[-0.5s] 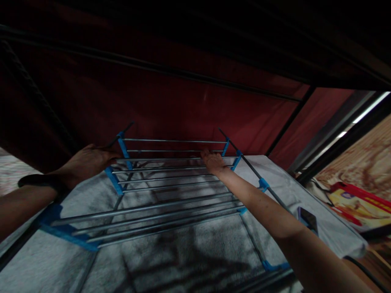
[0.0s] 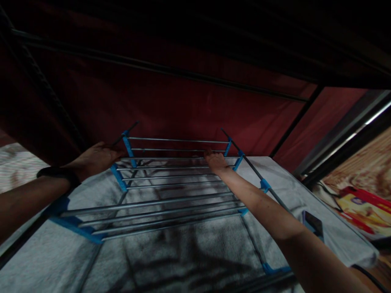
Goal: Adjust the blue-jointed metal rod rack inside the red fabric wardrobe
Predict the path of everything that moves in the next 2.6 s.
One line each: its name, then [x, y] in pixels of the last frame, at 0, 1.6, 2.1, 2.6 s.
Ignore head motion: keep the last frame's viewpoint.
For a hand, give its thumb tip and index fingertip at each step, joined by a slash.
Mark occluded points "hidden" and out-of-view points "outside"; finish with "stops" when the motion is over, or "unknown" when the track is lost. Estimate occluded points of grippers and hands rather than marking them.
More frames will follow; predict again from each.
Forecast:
left hand: [122, 161]/[125, 161] [115, 158]/[120, 160] [115, 155]/[122, 156] [117, 155]/[122, 156]

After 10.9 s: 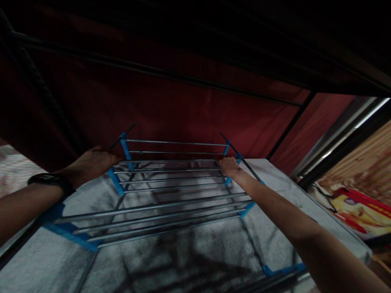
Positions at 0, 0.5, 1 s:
left hand: [120, 170]/[125, 169] [115, 160]/[119, 160] [114, 168]/[121, 158]

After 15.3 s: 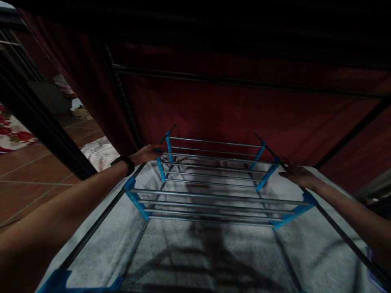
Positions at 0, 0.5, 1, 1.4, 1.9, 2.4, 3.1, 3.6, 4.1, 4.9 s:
metal rod rack with blue joints: [212, 199] [209, 199] [210, 199] [211, 199] [210, 194] [213, 190] [214, 191] [212, 191] stops
thin metal rod: [215, 157] [215, 157] [215, 157] [215, 157] [215, 157] [215, 157] [215, 157] [215, 154] [216, 154] [219, 149]
left hand: [163, 156]/[164, 149] [156, 160]/[148, 146] unknown
right hand: [278, 171]/[281, 158] [267, 191]/[259, 180] [236, 202]/[229, 194] [211, 200]/[210, 197] [208, 197]/[211, 195] [212, 191]/[215, 190] [210, 192]/[214, 191] [229, 161]/[225, 158] [233, 159]/[229, 155] [236, 154]/[230, 149]

